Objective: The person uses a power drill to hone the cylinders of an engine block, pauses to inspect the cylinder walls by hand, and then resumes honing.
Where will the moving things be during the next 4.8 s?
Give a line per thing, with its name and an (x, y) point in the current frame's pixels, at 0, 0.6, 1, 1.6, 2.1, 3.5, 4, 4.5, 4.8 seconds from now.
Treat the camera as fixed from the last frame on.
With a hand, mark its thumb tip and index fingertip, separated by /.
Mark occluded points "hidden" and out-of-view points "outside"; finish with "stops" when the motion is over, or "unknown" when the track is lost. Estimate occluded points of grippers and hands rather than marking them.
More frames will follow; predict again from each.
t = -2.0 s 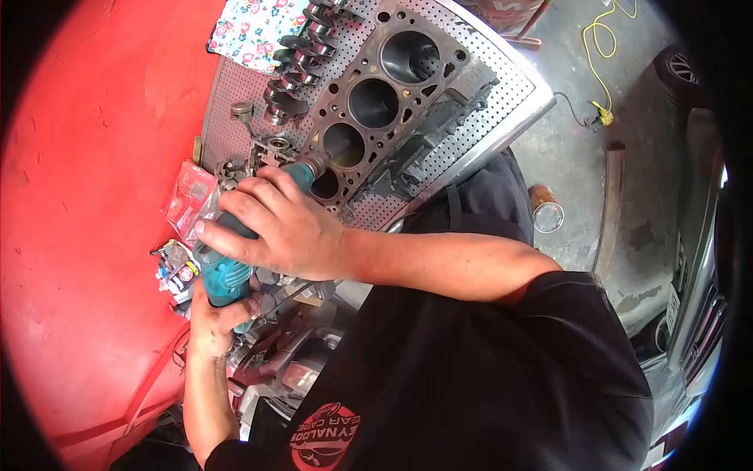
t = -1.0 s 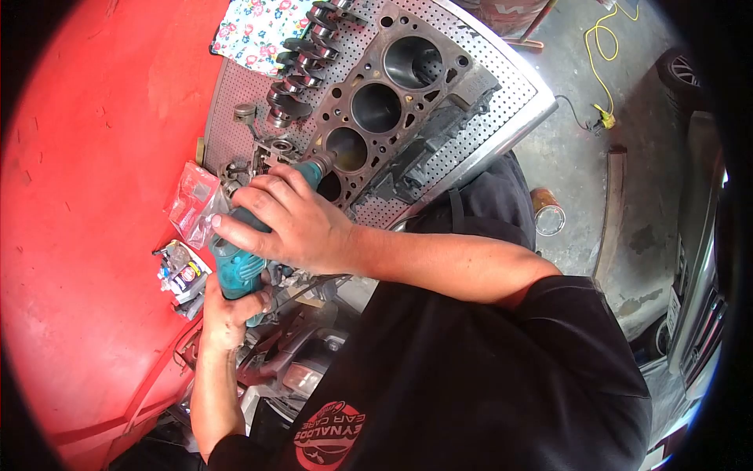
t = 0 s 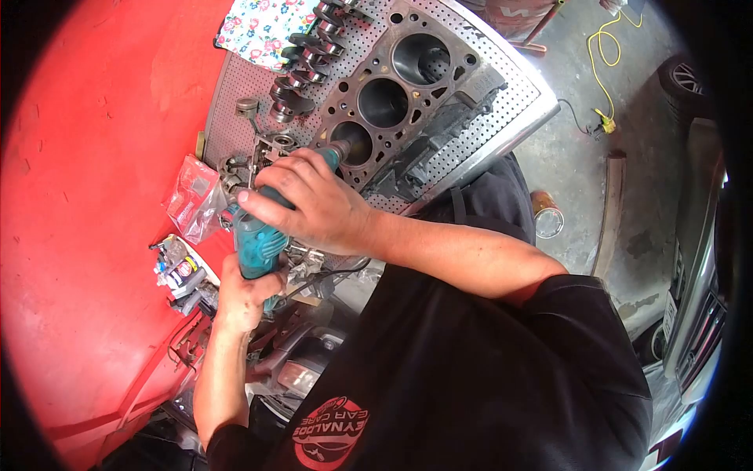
teal power drill: (273, 215) (249, 235) (277, 217) (257, 231) (254, 230) (266, 217) (246, 222) (247, 235) (250, 227)
left hand: (279, 278)/(282, 263) (261, 301)/(261, 278) (287, 279)/(288, 263) (269, 300)/(267, 279) (265, 299)/(265, 276) (271, 286)/(271, 265) (253, 300)/(253, 262) (255, 300)/(256, 267) (261, 296)/(260, 262)
right hand: (278, 216)/(243, 200) (252, 242)/(210, 232) (283, 221)/(250, 205) (260, 239)/(220, 228) (255, 235)/(217, 225) (266, 222)/(236, 201) (240, 232)/(220, 190) (282, 245)/(227, 202) (286, 215)/(235, 200)

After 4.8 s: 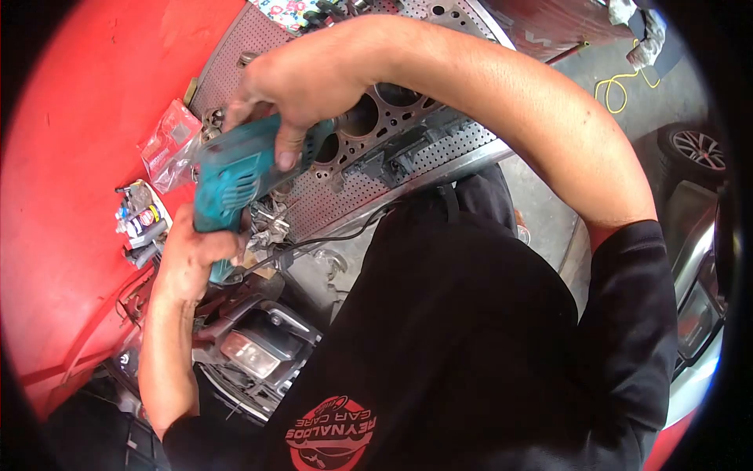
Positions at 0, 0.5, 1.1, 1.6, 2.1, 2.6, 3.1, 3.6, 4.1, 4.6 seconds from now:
teal power drill: (244, 168) (232, 174) (264, 154) (290, 138) (314, 126) (323, 120) (280, 141) (231, 164) (256, 149) (242, 150)
left hand: (238, 247)/(242, 211) (225, 257)/(236, 228) (246, 223)/(252, 211) (276, 204)/(277, 192) (295, 189)/(293, 184) (304, 178)/(310, 156) (261, 211)/(266, 201) (216, 249)/(220, 218) (239, 225)/(245, 197) (225, 234)/(232, 205)
right hand: (287, 161)/(235, 137) (277, 179)/(231, 144) (303, 153)/(260, 131) (329, 137)/(286, 107) (351, 129)/(310, 99) (360, 127)/(319, 97) (320, 140)/(278, 114) (274, 168)/(222, 133) (297, 148)/(244, 117) (280, 150)/(228, 123)

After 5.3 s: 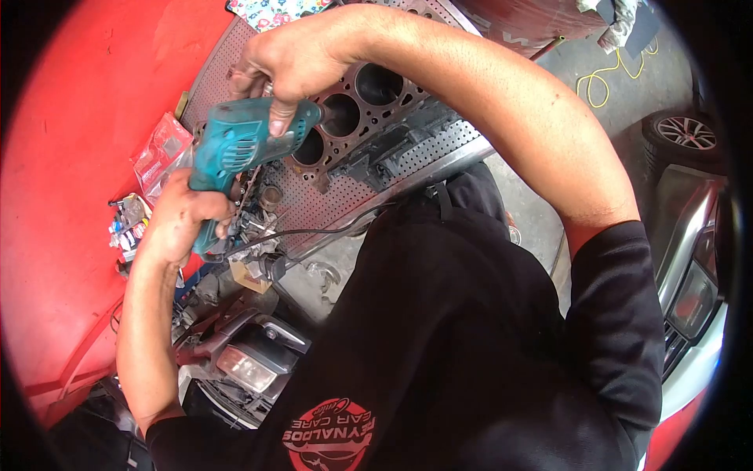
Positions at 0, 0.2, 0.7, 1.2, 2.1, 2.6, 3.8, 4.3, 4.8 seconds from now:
teal power drill: (241, 138) (247, 137) (248, 138) (222, 150) (236, 152) (248, 145) (300, 125) (310, 120) (273, 134)
left hand: (226, 210)/(231, 192) (233, 207)/(238, 189) (236, 206)/(241, 192) (209, 229)/(216, 201) (227, 230)/(228, 203) (237, 215)/(242, 199) (287, 182)/(286, 178) (296, 177)/(295, 173) (262, 196)/(263, 187)
right hand: (280, 135)/(232, 112) (287, 137)/(238, 113) (284, 134)/(240, 114) (258, 144)/(213, 120) (276, 149)/(231, 124) (287, 141)/(244, 117) (332, 123)/(294, 105) (344, 121)/(304, 100) (318, 147)/(282, 116)

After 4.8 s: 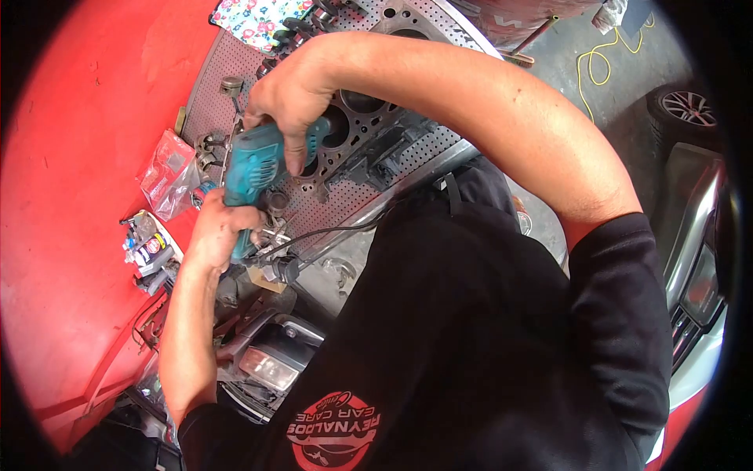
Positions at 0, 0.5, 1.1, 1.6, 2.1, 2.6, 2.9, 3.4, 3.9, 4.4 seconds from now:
teal power drill: (261, 159) (225, 187) (235, 179) (238, 177) (234, 178) (215, 192) (237, 177) (265, 159) (291, 144) (293, 141)
left hand: (259, 219)/(259, 210) (226, 256)/(229, 231) (239, 241)/(242, 225) (244, 241)/(246, 226) (241, 241)/(244, 225) (223, 257)/(226, 235) (245, 239)/(246, 223) (268, 217)/(270, 208) (289, 195)/(288, 195) (292, 194)/(290, 193)
right hand: (305, 169)/(269, 137) (273, 208)/(227, 172) (282, 190)/(238, 168) (284, 188)/(240, 167) (279, 188)/(240, 169) (264, 203)/(231, 181) (286, 186)/(246, 165) (309, 169)/(260, 147) (333, 154)/(283, 130) (335, 152)/(287, 127)

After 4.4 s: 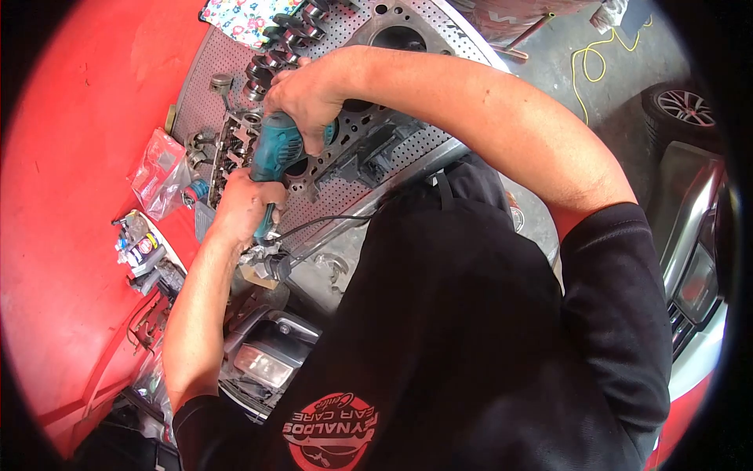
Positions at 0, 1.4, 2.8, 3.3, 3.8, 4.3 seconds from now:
teal power drill: (282, 141) (209, 204) (252, 162) (283, 139) (271, 147) (227, 193)
left hand: (282, 196)/(279, 195) (220, 273)/(220, 252) (251, 222)/(255, 213) (279, 197)/(279, 193) (269, 205)/(269, 201) (233, 256)/(233, 241)
right hand: (325, 152)/(276, 127) (262, 208)/(220, 178) (297, 167)/(252, 151) (325, 149)/(277, 122) (315, 156)/(273, 133) (277, 197)/(238, 174)

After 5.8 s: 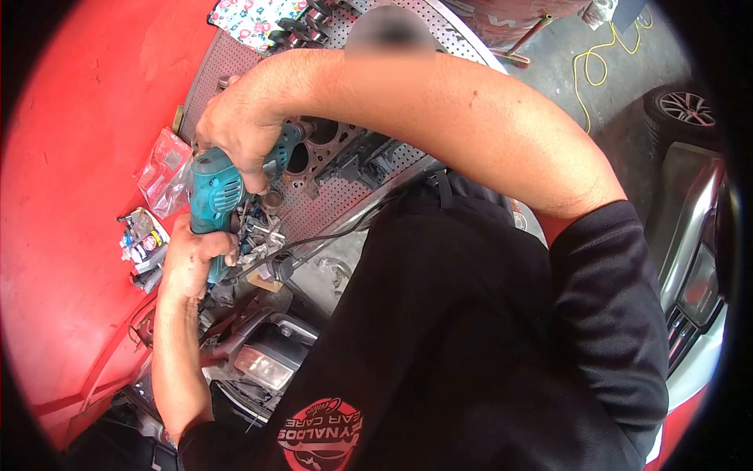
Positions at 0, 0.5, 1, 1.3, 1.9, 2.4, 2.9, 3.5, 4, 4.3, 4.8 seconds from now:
teal power drill: (227, 183) (242, 167) (274, 147) (284, 139) (258, 157) (214, 187) (210, 195) (227, 178) (246, 164) (274, 144) (283, 135)
left hand: (231, 242)/(233, 226) (244, 224)/(247, 215) (273, 201)/(274, 197) (282, 190)/(281, 187) (257, 214)/(258, 205) (219, 248)/(219, 225) (215, 255)/(218, 237) (231, 237)/(232, 226) (247, 218)/(249, 211) (271, 196)/(272, 194) (280, 188)/(279, 182)
right hand: (274, 188)/(237, 164) (287, 172)/(245, 151) (318, 151)/(268, 128) (326, 145)/(276, 119) (302, 159)/(270, 142) (263, 185)/(242, 160) (254, 191)/(224, 166) (268, 179)/(230, 157) (289, 164)/(254, 150) (317, 147)/(275, 130) (325, 144)/(282, 126)

